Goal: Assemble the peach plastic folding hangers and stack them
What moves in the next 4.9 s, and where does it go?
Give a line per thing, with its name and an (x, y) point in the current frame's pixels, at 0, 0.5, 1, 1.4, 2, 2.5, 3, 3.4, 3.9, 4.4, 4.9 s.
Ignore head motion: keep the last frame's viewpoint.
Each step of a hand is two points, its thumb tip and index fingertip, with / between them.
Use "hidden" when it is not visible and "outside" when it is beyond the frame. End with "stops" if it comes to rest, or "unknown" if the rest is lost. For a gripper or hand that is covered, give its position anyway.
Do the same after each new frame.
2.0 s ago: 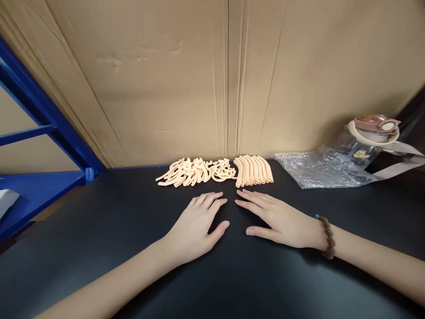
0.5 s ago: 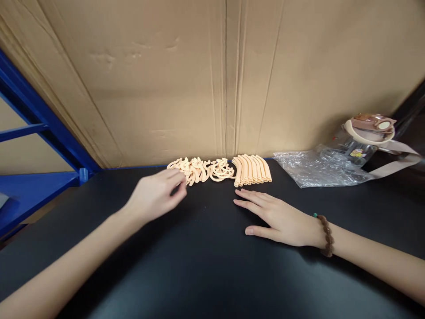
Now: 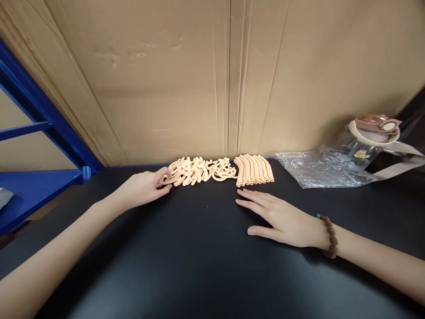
peach S-shaped hanger clip piece: (170, 181) (171, 177) (176, 179) (223, 229) (228, 228) stops
peach S-shaped hanger clip piece: hidden hidden hidden hidden hidden (182, 171) (189, 160) (211, 202) (225, 234) (226, 234) (227, 237)
left hand: (170, 186)/(168, 180) (171, 182)/(167, 181) (181, 185)/(176, 184) (215, 232)/(211, 234) (225, 230)/(213, 231) (190, 171)/(183, 176) (191, 170)/(187, 178) (211, 207)/(200, 211) (218, 237)/(216, 240) (217, 236)/(212, 242) (218, 241)/(216, 228)
right hand: (250, 234)/(237, 202) (249, 234)/(237, 202) (249, 233)/(237, 202) (252, 213)/(238, 199) (252, 213)/(238, 199) (251, 213)/(238, 200) (252, 213)/(239, 199) (252, 214)/(239, 199) (253, 213)/(238, 199) (257, 210)/(244, 202) (254, 235)/(246, 229)

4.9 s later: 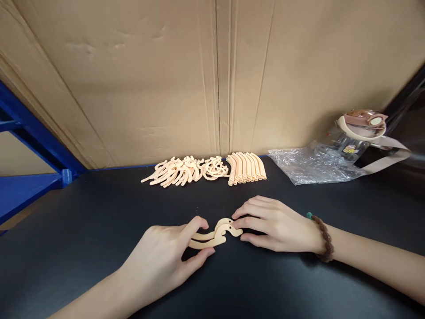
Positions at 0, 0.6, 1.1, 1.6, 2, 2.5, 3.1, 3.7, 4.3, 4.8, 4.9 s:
peach S-shaped hanger clip piece: (214, 234) (213, 230) (213, 229) (213, 224) (212, 215) stops
peach S-shaped hanger clip piece: (217, 240) (216, 234) (216, 234) (215, 230) (213, 219) stops
peach plastic hanger hook: hidden hidden hidden hidden hidden hidden hidden (218, 160) (219, 156) (228, 189) (210, 200)
left hand: (207, 245)/(205, 232) (205, 240)/(203, 235) (204, 239)/(205, 232) (202, 231)/(200, 233) (197, 223)/(198, 223) (196, 223)/(197, 219) (200, 189)/(198, 188) (218, 163)/(212, 171) (214, 162)/(214, 168) (221, 201)/(223, 205) (201, 213)/(207, 216)
right hand: (244, 237)/(237, 230) (243, 228)/(235, 225) (246, 229)/(237, 226) (245, 229)/(236, 225) (243, 232)/(230, 219) (242, 228)/(228, 211) (245, 208)/(240, 204) stops

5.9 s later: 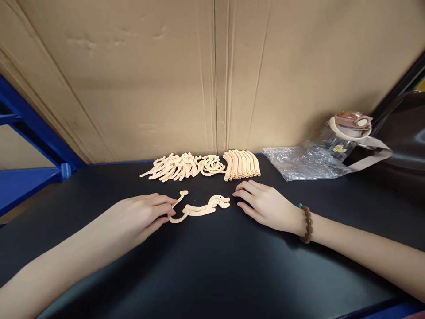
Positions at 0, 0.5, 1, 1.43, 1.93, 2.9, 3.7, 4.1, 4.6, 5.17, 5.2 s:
long curved peach hanger arm: hidden hidden hidden hidden hidden hidden (240, 188) (243, 193) (243, 195) (241, 198) (241, 199)
long curved peach hanger arm: hidden hidden hidden hidden hidden hidden (241, 183) (244, 189) (244, 191) (242, 194) (242, 194)
right hand: (240, 204)/(235, 200) (240, 204)/(235, 201) (240, 204)/(235, 200) (240, 201)/(235, 198) (247, 163)/(239, 165) unknown

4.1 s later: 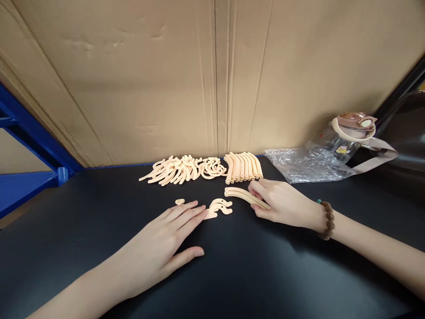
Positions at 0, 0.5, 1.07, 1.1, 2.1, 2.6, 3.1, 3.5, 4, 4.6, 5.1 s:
peach S-shaped hanger clip piece: (211, 206) (211, 206) (211, 206) (211, 206) (198, 214) stops
peach S-shaped hanger clip piece: (211, 214) (211, 214) (211, 214) (211, 214) (198, 220) stops
peach plastic hanger hook: (179, 203) (179, 203) (179, 203) (179, 203) (179, 203) (164, 223) (155, 212) (154, 204) (193, 227) (215, 234) (229, 207)
long curved peach hanger arm: (246, 197) (246, 199) (244, 203) stops
long curved peach hanger arm: (246, 192) (247, 194) (244, 198) (244, 198) (243, 200) (243, 198) (243, 199) (243, 199) (252, 203) stops
left hand: (200, 250)/(211, 214) (196, 245)/(208, 213) (188, 225)/(192, 219) (187, 223)/(191, 218) (181, 216)/(185, 215) (167, 222)/(144, 231) (155, 216)/(144, 224) (156, 209)/(145, 219) (197, 227)/(194, 249) (210, 246)/(213, 235) (226, 234)/(227, 205)
right hand: (257, 202)/(260, 202) (252, 208)/(261, 202) (254, 210)/(257, 207) (254, 210)/(257, 207) (254, 211)/(261, 208) (252, 210)/(259, 208) (251, 210)/(253, 208) (249, 212)/(248, 206) (244, 230)/(230, 215) (247, 266)/(243, 268) (247, 243)/(243, 231)

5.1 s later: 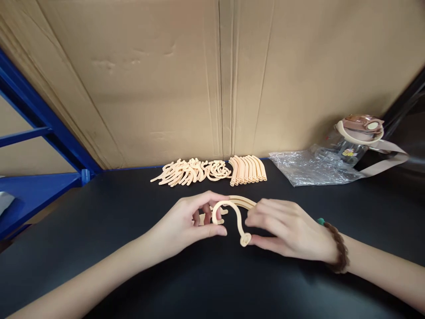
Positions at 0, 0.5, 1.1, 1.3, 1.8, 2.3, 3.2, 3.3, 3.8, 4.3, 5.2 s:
peach plastic hanger hook: (233, 206) (257, 191) (260, 185) (262, 186) (262, 182) (268, 175) (246, 201) (246, 201) (242, 204) (244, 199) (249, 201)
long curved peach hanger arm: (244, 205) (244, 205) (248, 207) (248, 206) (251, 205) (252, 195) (214, 222) (214, 222) (217, 221) (218, 224) (216, 225)
left hand: (230, 230)/(232, 204) (250, 197)/(247, 188) (233, 207)/(228, 204) (233, 204)/(228, 203) (233, 199)/(233, 197) (232, 181)/(230, 192) (236, 230)/(233, 235) (238, 231)/(234, 234) (242, 236)/(234, 233) (241, 234)/(241, 225) (238, 233)/(247, 231)
right hand: (250, 240)/(246, 228) (254, 227)/(242, 182) (256, 209)/(248, 176) (256, 213)/(249, 179) (258, 204)/(251, 173) (263, 195)/(258, 161) (252, 233)/(240, 216) (251, 232)/(240, 217) (251, 237)/(240, 225) (251, 235)/(236, 219) (248, 232)/(240, 214)

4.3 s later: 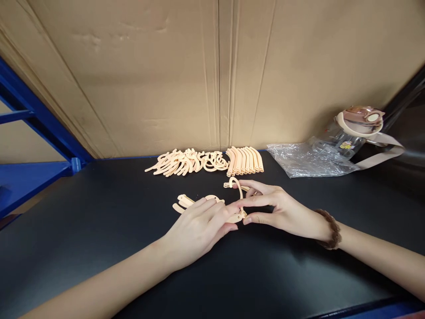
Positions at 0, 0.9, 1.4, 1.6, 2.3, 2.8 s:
peach plastic hanger hook: (240, 189) (245, 191) (256, 186) (256, 187) stops
left hand: (235, 222)/(236, 214) (232, 221)/(242, 220) (231, 221)/(235, 213) (233, 222)/(235, 216) (235, 224)/(239, 224) (234, 225)/(238, 223)
right hand: (245, 224)/(231, 208) (242, 221)/(235, 204) (247, 208)/(245, 211) (246, 215)/(247, 217) (247, 216)/(248, 219) (244, 220)/(251, 223)

